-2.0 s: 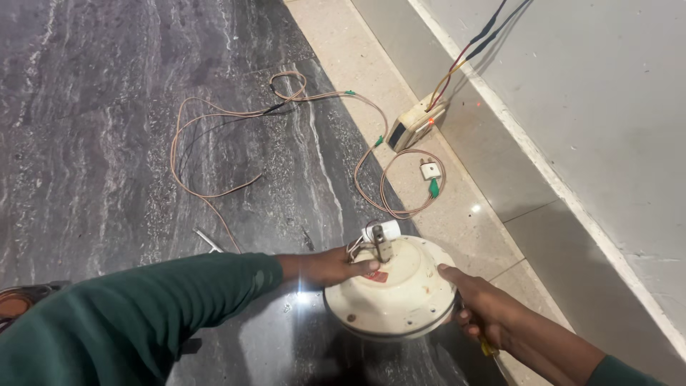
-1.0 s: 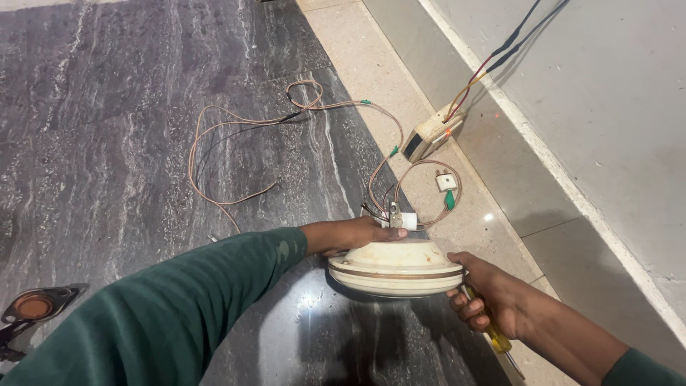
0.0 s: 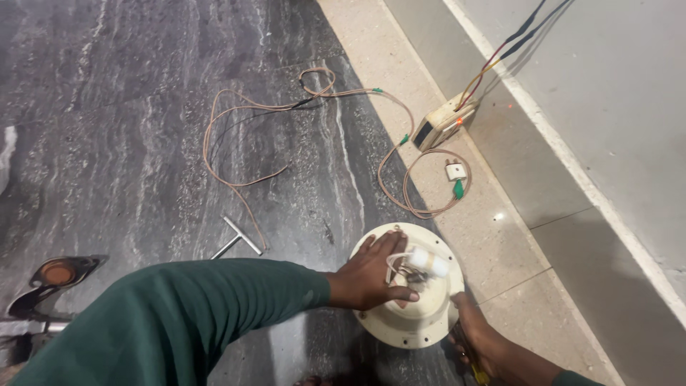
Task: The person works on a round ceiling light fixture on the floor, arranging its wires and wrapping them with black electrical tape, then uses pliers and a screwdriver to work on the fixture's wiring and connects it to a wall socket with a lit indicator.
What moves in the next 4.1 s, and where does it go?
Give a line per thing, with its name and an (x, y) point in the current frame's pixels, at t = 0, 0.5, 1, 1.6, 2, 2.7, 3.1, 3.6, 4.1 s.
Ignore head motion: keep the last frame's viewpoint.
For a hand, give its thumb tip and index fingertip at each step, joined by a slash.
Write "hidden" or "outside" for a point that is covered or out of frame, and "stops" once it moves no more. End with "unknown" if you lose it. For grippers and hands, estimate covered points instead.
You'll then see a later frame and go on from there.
round cream ceiling fixture: (407, 285) outside stops
yellow-handled screwdriver: (479, 372) (356, 250) outside outside outside stops
left hand: (415, 296)/(403, 237) (322, 309)/(302, 289) outside outside outside unknown
right hand: (458, 292)/(448, 328) (331, 241)/(320, 214) outside outside outside unknown

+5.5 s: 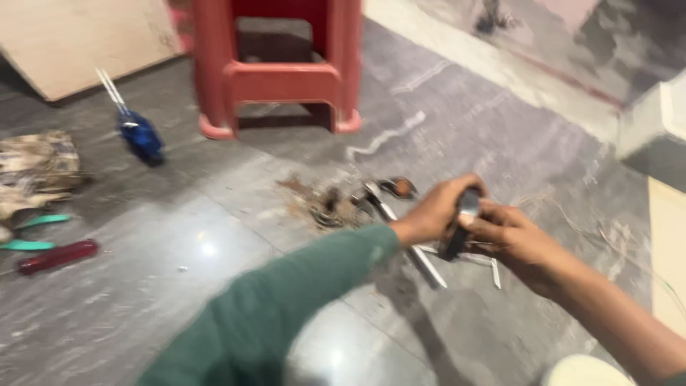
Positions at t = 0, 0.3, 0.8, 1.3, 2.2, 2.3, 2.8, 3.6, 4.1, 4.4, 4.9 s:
black electrical tape roll: (461, 224) (547, 281) (619, 343) outside outside outside outside outside (633, 378) outside outside
left hand: (477, 216)/(477, 196) (574, 269)/(580, 255) (625, 315)/(657, 306) outside outside outside outside/(674, 377) (673, 385)/(678, 376) (627, 362)/(649, 357) (639, 371)/(647, 346) outside
right hand: (465, 219)/(453, 219) (573, 324)/(561, 302) (649, 368)/(626, 350) outside outside outside outside outside outside (628, 373)/(622, 370) outside

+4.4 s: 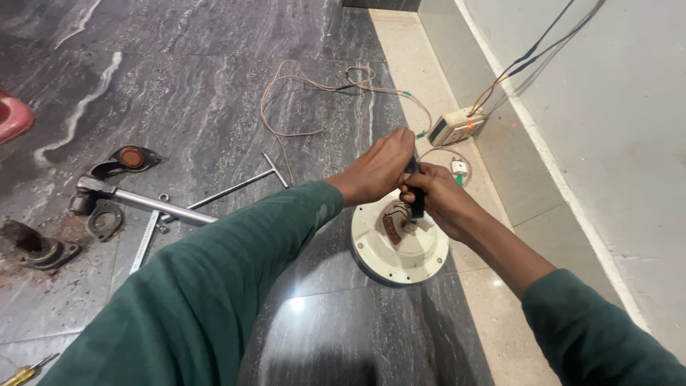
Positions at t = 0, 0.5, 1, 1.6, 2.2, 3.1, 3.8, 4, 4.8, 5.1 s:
round cream ceiling fixture: (399, 238) (399, 238) (399, 238) (399, 238) (390, 239) (397, 232) (405, 235) (405, 235) (411, 235) (413, 233)
black electrical tape roll: (415, 188) (446, 173) (440, 186) (431, 197) (441, 215) (444, 239) (449, 236) (448, 225) (438, 230) (437, 235)
left hand: (409, 169)/(404, 148) (429, 130)/(431, 143) (421, 174)/(425, 171) (378, 210)/(386, 209) (400, 221)/(397, 221) (401, 247)/(417, 235) (417, 237)/(416, 234) (417, 236)/(420, 232) (426, 237)/(424, 231) (427, 235)/(427, 232)
right hand: (402, 177)/(401, 177) (445, 168)/(440, 184) (436, 195)/(433, 197) (422, 222)/(423, 213) (422, 238)/(433, 232) (429, 241)/(437, 234) (443, 231)/(443, 226) (430, 240)/(436, 228) (428, 249)/(426, 236) (435, 229)/(425, 239)

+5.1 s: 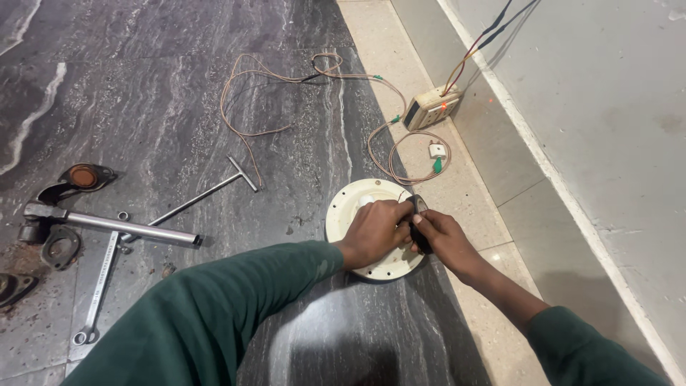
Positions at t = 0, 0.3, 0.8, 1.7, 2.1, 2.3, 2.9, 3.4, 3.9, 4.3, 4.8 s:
round cream ceiling fixture: (376, 231) (375, 231) (372, 231) (368, 219) (363, 220) (366, 222) (368, 222) (363, 222) stops
black electrical tape roll: (419, 222) (417, 222) (418, 228) (398, 244) (391, 245) (406, 202) (394, 191) (401, 215) (403, 246) (414, 240) (402, 193)
left hand: (406, 224)/(406, 221) (406, 225)/(406, 221) (402, 219)/(402, 218) (393, 207)/(394, 206) (381, 209)/(386, 204) (377, 205)/(385, 189) (386, 220)/(387, 199) (379, 214)/(378, 202) (392, 210)/(385, 210) (383, 210)/(383, 209) (381, 223)/(381, 196)
right hand: (417, 216)/(408, 227) (413, 213)/(404, 226) (411, 233)/(404, 229) (388, 258)/(387, 249) (399, 229)/(381, 227) (426, 165)/(401, 173) (405, 199)/(401, 194) (390, 228)/(394, 219) (391, 260)/(387, 254) (408, 203)/(390, 219) (419, 155)/(389, 173)

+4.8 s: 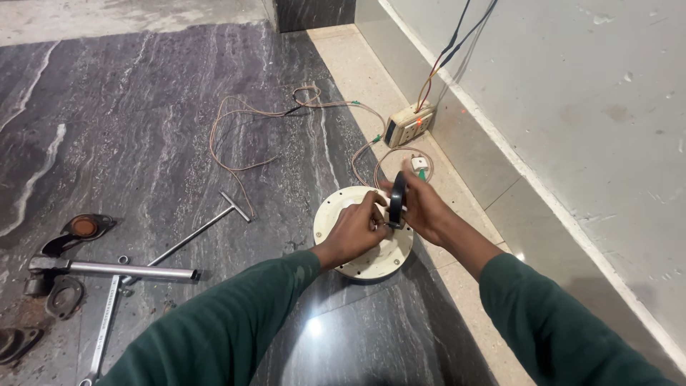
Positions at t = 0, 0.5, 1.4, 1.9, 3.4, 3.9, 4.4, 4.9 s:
black electrical tape roll: (398, 199) (405, 233) (403, 239) (402, 253) (402, 205) (396, 220) (395, 223) (399, 239)
left hand: (382, 228)/(379, 205) (390, 221)/(386, 219) (387, 234)/(378, 229) (386, 223)/(380, 225) (376, 235)/(374, 203) (377, 240)/(380, 227) stops
right hand: (408, 164)/(385, 183) (400, 238)/(397, 236) (395, 248)/(394, 240) (392, 255)/(395, 259) (422, 171)/(394, 182) (394, 227)/(392, 211) (385, 253)/(392, 235) (391, 255)/(395, 254)

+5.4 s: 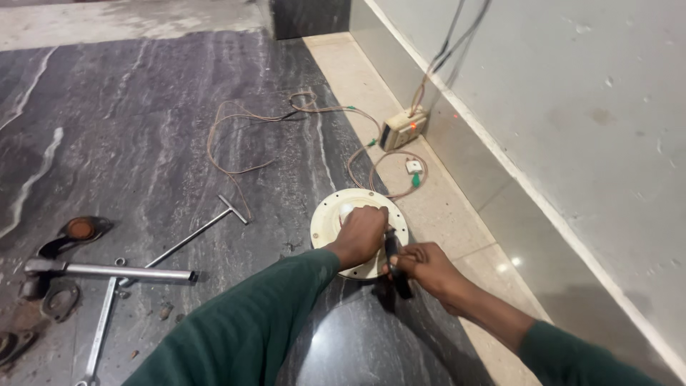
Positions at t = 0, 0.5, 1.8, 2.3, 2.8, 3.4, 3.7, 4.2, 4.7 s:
black electrical tape roll: (397, 268) (398, 229) (396, 253) (391, 264) (395, 261) (392, 217) (393, 221) (400, 245) (396, 257)
right hand: (392, 260)/(387, 268) (407, 196)/(385, 200) (384, 273)/(388, 268) (385, 273)/(384, 270) (396, 223)/(382, 233) (416, 201)/(406, 204) (390, 252)/(387, 230) (391, 261)/(396, 245) (383, 283)/(387, 256)

